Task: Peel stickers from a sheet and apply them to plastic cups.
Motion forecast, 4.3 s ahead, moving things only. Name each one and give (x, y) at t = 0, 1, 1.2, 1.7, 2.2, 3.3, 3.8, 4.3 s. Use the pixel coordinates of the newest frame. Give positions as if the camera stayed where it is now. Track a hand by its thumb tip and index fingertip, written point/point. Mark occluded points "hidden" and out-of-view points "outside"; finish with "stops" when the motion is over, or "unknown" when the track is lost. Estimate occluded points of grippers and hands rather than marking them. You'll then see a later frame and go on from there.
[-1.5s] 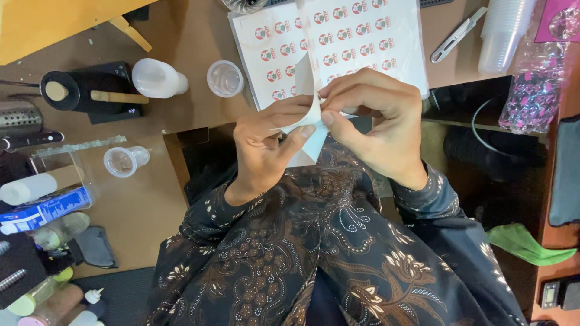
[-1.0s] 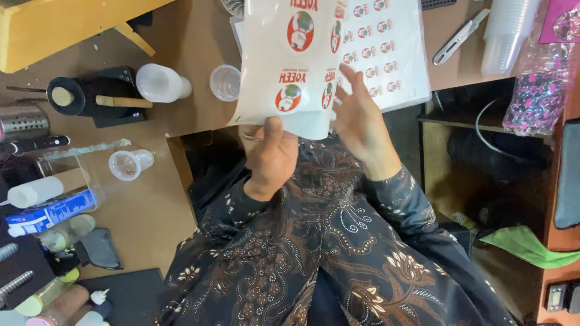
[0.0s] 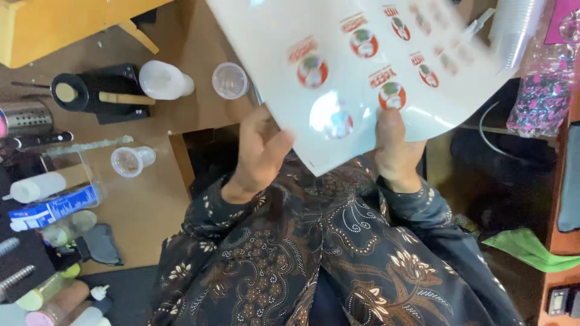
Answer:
white sticker sheet, partly used: (349, 68) (249, 99) (230, 104) (181, 123) (170, 124) (177, 110) stops
round red logo sticker: (336, 120) (349, 123) (344, 127) (337, 136) hidden hidden hidden hidden
left hand: (289, 140)/(310, 100) (324, 157)/(312, 132) (320, 163)/(317, 153) (317, 165)/(314, 153) (328, 171)/(313, 144) (332, 171)/(334, 173) (324, 165)/(333, 176) (331, 166)/(335, 171)
right hand: (395, 109)/(409, 76) (331, 157)/(350, 140) (334, 159)/(349, 141) (332, 171)/(338, 150) (339, 165)/(336, 157) (339, 164)/(337, 157) (346, 155)/(337, 156) (342, 158)/(338, 156)

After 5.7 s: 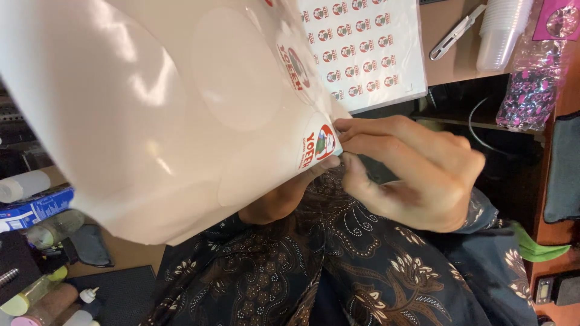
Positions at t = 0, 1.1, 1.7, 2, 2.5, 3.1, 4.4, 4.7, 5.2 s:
white sticker sheet, partly used: (181, 104) (255, 74) (275, 103) (253, 95) (199, 83) (208, 83) (216, 76) (216, 76) (251, 70)
round red logo sticker: hidden (335, 132) (340, 126) (346, 112) hidden hidden hidden hidden (355, 121)
left hand: (334, 168)/(321, 125) (304, 162)/(313, 124) (312, 143)/(300, 120) (321, 143)/(311, 129) (330, 153)/(335, 143) (334, 153)/(342, 140) (338, 156)/(334, 139) (334, 157)/(331, 140) (335, 150)/(341, 140)
right hand: (341, 148)/(344, 144) (332, 161)/(346, 135) (336, 148)/(345, 133) (340, 139)/(339, 128) (349, 129)/(343, 129) (351, 128)/(349, 134) (354, 121)/(353, 129) (349, 123)/(353, 127) (378, 107)/(375, 117)

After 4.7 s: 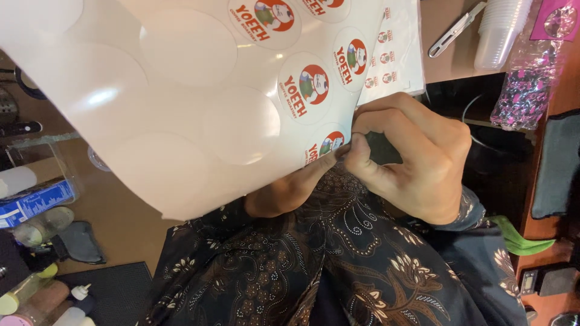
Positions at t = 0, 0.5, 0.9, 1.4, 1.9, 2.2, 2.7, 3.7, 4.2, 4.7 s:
white sticker sheet, partly used: (213, 72) (251, 66) (253, 82) (240, 83) (317, 40) (311, 26) (342, 38) stops
round red logo sticker: hidden (358, 121) (361, 124) (362, 121) (421, 69) (398, 58) (368, 55) (339, 80) (337, 79) (334, 74)
left hand: (334, 157)/(332, 139) (336, 149)/(342, 140) (336, 152)/(346, 141) (337, 150)/(346, 141) (334, 90)/(325, 59) (324, 72)/(320, 66) (341, 89)/(343, 109) (326, 74)/(322, 80) (310, 71)/(319, 70) (225, 98)/(197, 89)
right hand: (355, 126)/(358, 129) (385, 109)/(381, 119) (360, 133)/(368, 129) (362, 128)/(365, 133) (436, 56)/(430, 67) (417, 62)/(407, 65) (377, 73)/(378, 73) (364, 63)/(366, 68) (354, 68)/(356, 77) (354, 64)/(349, 74)

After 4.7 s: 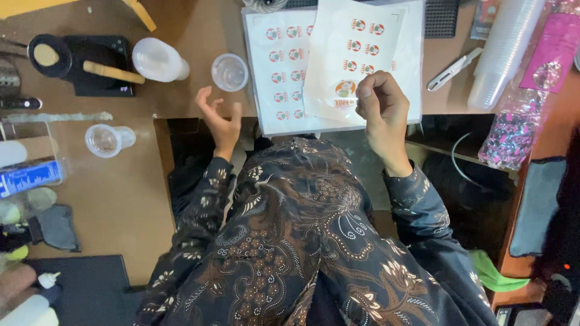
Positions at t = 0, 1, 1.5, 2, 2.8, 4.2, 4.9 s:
round red logo sticker: (344, 92) (310, 115) (304, 110) (304, 111) (305, 110) (295, 85) (308, 78)
clear plastic cup: (230, 72) (287, 85) (292, 84) (293, 86) (295, 86) (290, 78) (306, 74)
left hand: (234, 101)/(208, 89) (277, 99)/(269, 61) (279, 97)/(277, 65) (279, 99)/(278, 66) (280, 101)/(281, 68) (270, 82)/(263, 73) (285, 89)/(312, 73)
right hand: (364, 85)/(359, 94) (331, 102)/(328, 115) (324, 99)/(323, 111) (323, 98)/(321, 110) (324, 98)/(320, 109) (300, 126)/(331, 83) (317, 120)/(336, 87)

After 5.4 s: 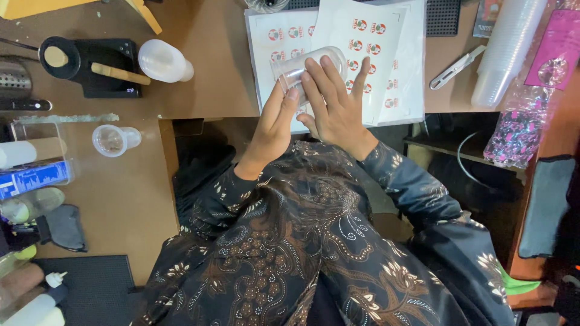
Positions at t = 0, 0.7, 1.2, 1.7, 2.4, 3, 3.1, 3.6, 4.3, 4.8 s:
clear plastic cup: (308, 74) (300, 72) (272, 106) (218, 149) (146, 190) (180, 128) (187, 119) (214, 86) stops
short stack of clear plastic cups: (115, 139) (115, 139) (115, 139) (115, 139) (89, 147) (91, 148) (91, 148) (91, 148) (114, 168) (100, 159)
left hand: (296, 89)/(308, 65) (282, 92)/(298, 81) (263, 114)/(263, 129) (196, 165)/(210, 152) (149, 204)/(154, 197) (189, 142)/(190, 139) (193, 132)/(196, 129) (191, 122)/(171, 110) (136, 170)/(103, 178) (132, 155)/(84, 157)
right hand: (298, 118)/(301, 74) (359, 52)/(307, 28) (283, 140)/(269, 93) (234, 173)/(214, 159) (105, 160)/(81, 131) (178, 110)/(165, 97) (194, 102)/(187, 98) (259, 112)/(258, 104) (190, 115)/(186, 81) (216, 114)/(215, 76)

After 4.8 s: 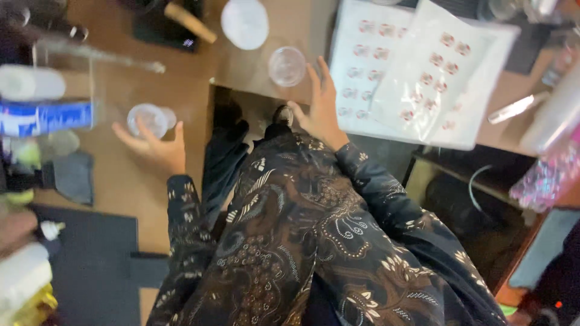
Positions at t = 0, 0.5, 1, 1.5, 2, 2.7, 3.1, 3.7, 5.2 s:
white sticker sheet, partly used: (430, 74) (430, 74) (437, 80) (473, 111) (495, 122) (496, 148) (502, 137) (463, 137) (483, 137)
short stack of clear plastic cups: (150, 120) (163, 126) stops
left hand: (181, 122)/(134, 116) (356, 122)/(347, 112) (382, 116)/(373, 116) (415, 131)/(403, 110) (462, 151)/(467, 132) (462, 156)/(462, 148) (465, 156)/(465, 149) (456, 164)/(457, 156) (442, 163)/(441, 157)
right hand: (289, 102)/(307, 64) (393, 141)/(385, 141) (409, 131)/(395, 130) (454, 145)/(451, 150) (452, 147)/(443, 143) (479, 153)/(461, 155) (478, 156)/(462, 159) (450, 152)/(437, 164) (453, 162)/(439, 171)

